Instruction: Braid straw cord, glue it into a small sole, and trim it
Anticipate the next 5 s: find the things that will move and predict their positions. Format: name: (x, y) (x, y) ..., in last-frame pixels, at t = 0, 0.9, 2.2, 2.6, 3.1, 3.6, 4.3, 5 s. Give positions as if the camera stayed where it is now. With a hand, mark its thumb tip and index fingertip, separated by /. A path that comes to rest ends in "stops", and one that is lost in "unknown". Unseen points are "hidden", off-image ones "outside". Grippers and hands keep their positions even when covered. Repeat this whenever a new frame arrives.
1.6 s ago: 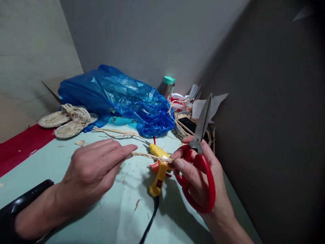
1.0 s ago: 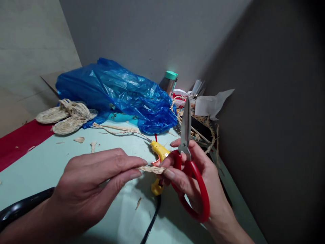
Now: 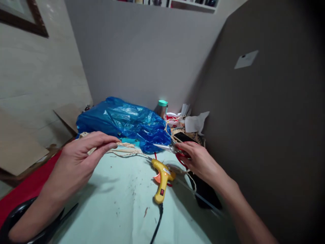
braided straw cord: (124, 144) (160, 144) (161, 139) (158, 137) (156, 137) (157, 137) (154, 136) (155, 136)
left hand: (115, 143)/(119, 145) (158, 133)/(157, 146) (160, 134)/(158, 138) (161, 141)/(160, 136) (159, 140)/(157, 139) stops
right hand: (183, 157)/(175, 150) (170, 137)/(162, 141) (162, 146)/(161, 150) (159, 145)/(159, 150) (159, 148)/(160, 153) (162, 147)/(158, 148) (163, 147)/(162, 152) (166, 144)/(162, 153)

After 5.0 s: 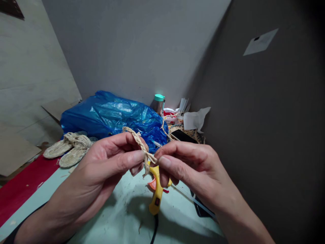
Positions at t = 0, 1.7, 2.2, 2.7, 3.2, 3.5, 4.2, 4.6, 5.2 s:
braided straw cord: (142, 146) (145, 161) (151, 165) (151, 156) (92, 208) (149, 160) (146, 152) (150, 157) (149, 154)
left hand: (151, 150)/(149, 152) (131, 165)/(148, 156) (141, 160)/(150, 168) (140, 156)/(155, 159) (144, 163)/(147, 177) (142, 158)/(147, 170) (141, 150)/(151, 156) (147, 155)/(153, 165) (144, 153)/(151, 160)
right hand: (158, 160)/(151, 172) (157, 164)/(155, 173) (154, 159)/(152, 180) (161, 151)/(158, 168) (158, 170)/(148, 165) (154, 158)/(156, 174) (156, 160)/(151, 150) (161, 155)/(157, 164) (156, 152)/(164, 168)

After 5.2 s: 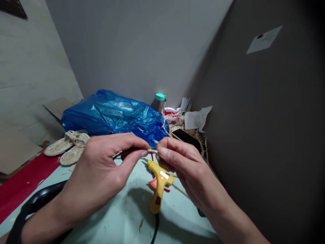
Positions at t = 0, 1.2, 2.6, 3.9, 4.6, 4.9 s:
braided straw cord: (151, 151) (153, 144) (133, 179) (128, 178) (131, 179) (132, 182)
left hand: (146, 150)/(152, 157) (147, 147)/(158, 149) (161, 153)/(160, 163) (157, 154)/(157, 164) (157, 146)/(166, 154) (158, 160)/(174, 152)
right hand: (158, 148)/(166, 165) (151, 149)/(151, 159) (161, 147)/(159, 153) (155, 152)/(153, 162) (153, 156)/(152, 161) (155, 157)/(151, 157)

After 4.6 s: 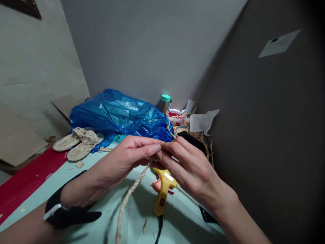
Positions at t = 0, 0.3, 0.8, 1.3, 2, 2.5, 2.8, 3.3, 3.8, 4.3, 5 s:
braided straw cord: (139, 179) (139, 182) (145, 180) (163, 157) (154, 162) (123, 186) (127, 195) (144, 180) (141, 180) (133, 197) (142, 180)
left hand: (166, 148)/(175, 156) (166, 162)/(183, 154) (166, 160)/(168, 135) (168, 156)/(166, 161) (150, 159)/(148, 174) (141, 174)/(138, 180) (146, 181)/(147, 187) (143, 180)/(145, 181) (143, 182)/(146, 180) (145, 182)/(146, 191) (140, 183)/(142, 188)
right hand: (161, 158)/(160, 162) (162, 158)/(158, 158) (168, 160)/(165, 159) (169, 154)/(168, 157) (159, 159)/(161, 163) (147, 173)/(147, 178) (151, 180)/(147, 180) (148, 185)/(147, 178) (151, 184)/(148, 182) (161, 178)/(159, 178) (163, 168)/(162, 158)

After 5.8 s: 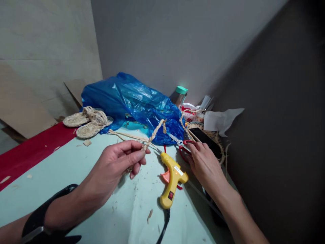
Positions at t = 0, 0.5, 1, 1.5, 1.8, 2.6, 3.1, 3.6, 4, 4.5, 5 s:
red-handled scissors: (183, 145) (200, 138) (174, 166) (170, 165) (171, 165) (177, 167) (169, 170) (183, 163) (194, 160) (192, 150) (204, 150)
braided straw cord: (149, 142) (144, 140) (141, 143) (141, 147) (143, 146) (138, 149) (137, 147) (134, 142) (133, 138) (136, 139) (143, 151)
left hand: (147, 150)/(147, 153) (138, 147)/(140, 143) (139, 151)/(138, 143) (142, 155)/(142, 150) (143, 153)/(144, 145) (138, 149)/(128, 138) (128, 149)/(121, 148) unknown
right hand: (190, 155)/(184, 148) (199, 150)/(203, 131) (174, 175)/(173, 154) (176, 175)/(169, 151) (181, 172)/(172, 152) (181, 176)/(176, 160) (174, 180)/(170, 159) (184, 168)/(181, 157) (182, 159)/(183, 153) (188, 157)/(188, 147) (205, 154)/(203, 147)

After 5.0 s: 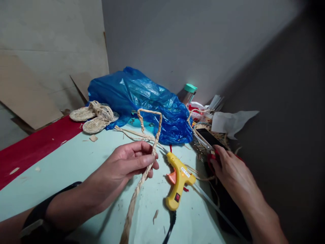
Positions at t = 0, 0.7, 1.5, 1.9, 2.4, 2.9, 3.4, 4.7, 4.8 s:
braided straw cord: (153, 152) (155, 157) (160, 160) (162, 163) (157, 167) (160, 164) (163, 154) (196, 147) (196, 147)
left hand: (158, 155)/(155, 158) (161, 159)/(157, 160) (164, 167)/(159, 169) (162, 169)/(164, 177) (165, 173)/(161, 183) (167, 163)/(164, 162) (122, 65)/(125, 54) (217, 145)/(213, 158) (214, 144)/(210, 157)
right hand: (214, 157)/(211, 150) (166, 192)/(155, 180) (161, 182)/(158, 196) (162, 178)/(161, 196) (161, 184)/(156, 192) (173, 176)/(171, 171) (188, 163)/(182, 166) (226, 132)/(215, 138) (226, 130)/(216, 135)

